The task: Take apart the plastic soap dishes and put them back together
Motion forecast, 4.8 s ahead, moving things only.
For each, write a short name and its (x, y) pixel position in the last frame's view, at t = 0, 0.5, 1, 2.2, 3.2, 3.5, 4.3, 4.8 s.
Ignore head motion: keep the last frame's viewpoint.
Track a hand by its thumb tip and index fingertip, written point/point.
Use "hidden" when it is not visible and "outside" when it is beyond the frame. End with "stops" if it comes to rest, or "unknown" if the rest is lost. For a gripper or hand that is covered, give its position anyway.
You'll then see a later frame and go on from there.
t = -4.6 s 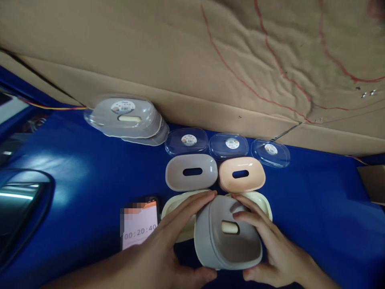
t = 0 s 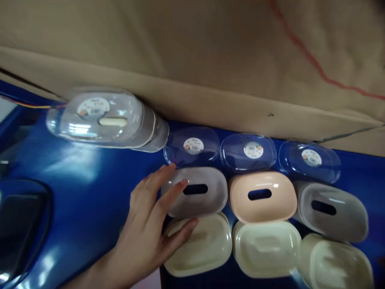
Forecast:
clear soap dish lid with sticker: (192, 148) (192, 148) (192, 148) (192, 148) (192, 148) (187, 145) (204, 164) (220, 204)
gray slotted soap dish tray: (194, 191) (194, 191) (197, 192) (197, 195) (206, 204) (210, 202) (208, 208) (209, 207)
cream soap dish base: (199, 245) (199, 245) (199, 245) (197, 201) (203, 207) (207, 203) (207, 208) (208, 207)

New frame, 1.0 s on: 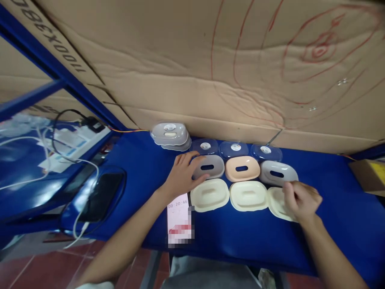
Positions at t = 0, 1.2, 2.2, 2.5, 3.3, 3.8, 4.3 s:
clear soap dish lid with sticker: (204, 147) (204, 147) (204, 147) (201, 147) (212, 147) (220, 163) (210, 174)
gray slotted soap dish tray: (208, 167) (206, 180) (215, 186) (218, 186) (217, 190) stops
cream soap dish base: (210, 194) (207, 174) (211, 180) (213, 180) (214, 182) (214, 182) hidden
left hand: (207, 173)/(205, 159) (206, 184)/(208, 160) (210, 192)/(211, 164) (206, 193)/(214, 170) (207, 195)/(213, 170) (206, 195)/(211, 171) (206, 197)/(203, 153)
right hand: (282, 181)/(286, 198) (231, 196)/(226, 195) (214, 158)/(208, 149) (208, 157)/(201, 144) (215, 162)/(213, 141) (225, 178)/(223, 156) (216, 189)/(210, 168)

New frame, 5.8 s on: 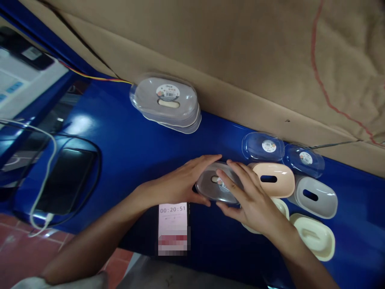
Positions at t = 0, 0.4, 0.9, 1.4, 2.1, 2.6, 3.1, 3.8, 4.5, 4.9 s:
clear soap dish lid with sticker: (220, 182) (218, 183) (219, 180) (219, 179) (220, 135) stops
clear soap dish lid with sticker: (263, 148) (263, 148) (263, 148) (263, 148) (263, 148) (263, 148) (263, 148) (263, 148) (263, 148) (259, 173)
gray slotted soap dish tray: (218, 184) (217, 183) (218, 181) (218, 181) (218, 137) stops
peach slotted soap dish tray: (272, 180) (272, 180) (272, 180) (272, 180) (272, 180) (274, 180) (255, 191) (233, 201) (230, 198) (227, 199)
cream soap dish base: (277, 211) (277, 211) (277, 211) (277, 211) (269, 216) (256, 217) (228, 196) (234, 203) (229, 197) (228, 198)
left hand: (208, 207)/(222, 155) (208, 201)/(226, 158) (210, 202)/(226, 158) (210, 201)/(225, 157) (213, 150)/(215, 129) (224, 223)/(239, 209) (218, 208)/(225, 184) (209, 213)/(237, 188) (212, 207)/(232, 178) (207, 211)/(232, 176)
right hand: (222, 199)/(218, 173) (223, 196)/(217, 174) (221, 196)/(214, 172) (221, 194)/(215, 171) (267, 234)/(258, 227) (272, 213)/(263, 197) (257, 210)/(254, 202) (236, 221)/(227, 213) (258, 183)/(259, 161) (253, 186)/(266, 164)

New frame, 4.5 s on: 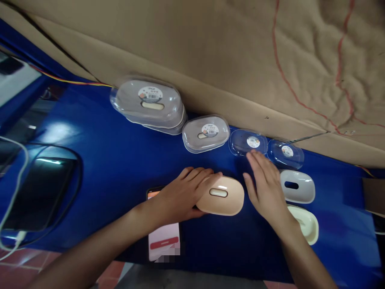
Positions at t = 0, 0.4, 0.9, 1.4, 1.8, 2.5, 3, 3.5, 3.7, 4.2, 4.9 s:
clear soap dish lid with sticker: (248, 144) (247, 169) (221, 195) (220, 195) (221, 194) (248, 150) stops
peach slotted soap dish tray: (220, 195) (217, 197) (219, 196) (219, 196) (220, 194) (247, 151) stops
gray slotted soap dish tray: (296, 186) (296, 186) (296, 186) (296, 186) (296, 186) (296, 186) (296, 186) (288, 187) (271, 196) (228, 203) (222, 201)
cream soap dish base: (303, 224) (303, 224) (303, 224) (303, 224) (303, 224) (303, 224) (267, 215) (207, 201) (211, 198) (223, 202) (222, 201)
left hand: (204, 207)/(221, 175) (198, 210)/(220, 174) (204, 213)/(223, 170) (205, 207)/(224, 172) (207, 207)/(223, 170) (207, 186)/(220, 168) (210, 196)/(221, 184) (191, 211)/(213, 189) (193, 209)/(215, 186) (206, 222)/(228, 176) (203, 214)/(220, 180)
right hand: (246, 178)/(244, 157) (242, 182)/(251, 160) (224, 214)/(221, 191) (221, 208)/(217, 192) (218, 210)/(216, 189) (257, 196)/(268, 172) (257, 238)/(253, 221) (275, 206)/(279, 185) (267, 208)/(274, 187) (228, 218)/(228, 194) (219, 218)/(224, 186)

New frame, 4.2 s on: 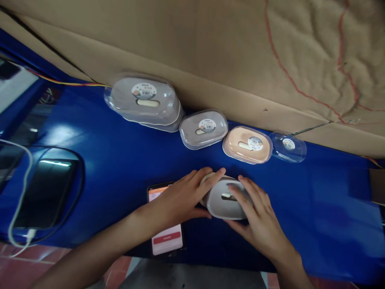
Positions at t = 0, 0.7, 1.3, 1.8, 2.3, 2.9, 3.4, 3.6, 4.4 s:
clear soap dish lid with sticker: (288, 147) (288, 147) (285, 162) (251, 219) (225, 204) (223, 205) (244, 199) (272, 192) (300, 159)
gray slotted soap dish tray: (229, 198) (222, 196) (225, 197) (227, 199) (225, 203) (223, 205) (243, 200) (269, 192) (299, 161)
left hand: (207, 217)/(226, 171) (204, 209)/(220, 176) (205, 206)/(219, 174) (207, 209)/(223, 177) (207, 213)/(224, 182) (207, 210)/(225, 181) (212, 209)/(222, 178) (207, 184)/(209, 166) (200, 149)/(202, 140)
right hand: (229, 212)/(228, 189) (220, 212)/(224, 181) (271, 171)/(286, 153) (254, 227)/(247, 205) (229, 222)/(218, 207) (225, 221)/(215, 203) (247, 215)/(239, 200) (272, 206)/(270, 190) (268, 168)/(282, 152)

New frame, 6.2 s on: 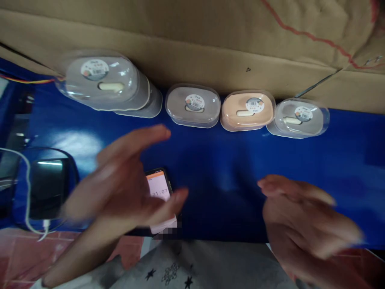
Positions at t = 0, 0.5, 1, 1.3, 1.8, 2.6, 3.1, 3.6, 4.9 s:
clear soap dish lid with sticker: (193, 105) (189, 125) (198, 140) (187, 119) (195, 113) stops
clear soap dish lid with sticker: (248, 109) (248, 109) (248, 109) (248, 109) (248, 109) (248, 109) (248, 109) (248, 109) (250, 135)
gray slotted soap dish tray: (192, 108) (189, 128) (200, 144) (201, 146) (204, 157) (219, 166) (194, 144) (198, 149) (196, 144)
peach slotted soap dish tray: (247, 112) (247, 112) (247, 112) (247, 112) (247, 112) (247, 112) (247, 112) (247, 112) (248, 136)
cream soap dish base: hidden hidden (197, 148) (199, 148) (206, 161) (228, 175) (219, 176) (214, 192) (203, 180)

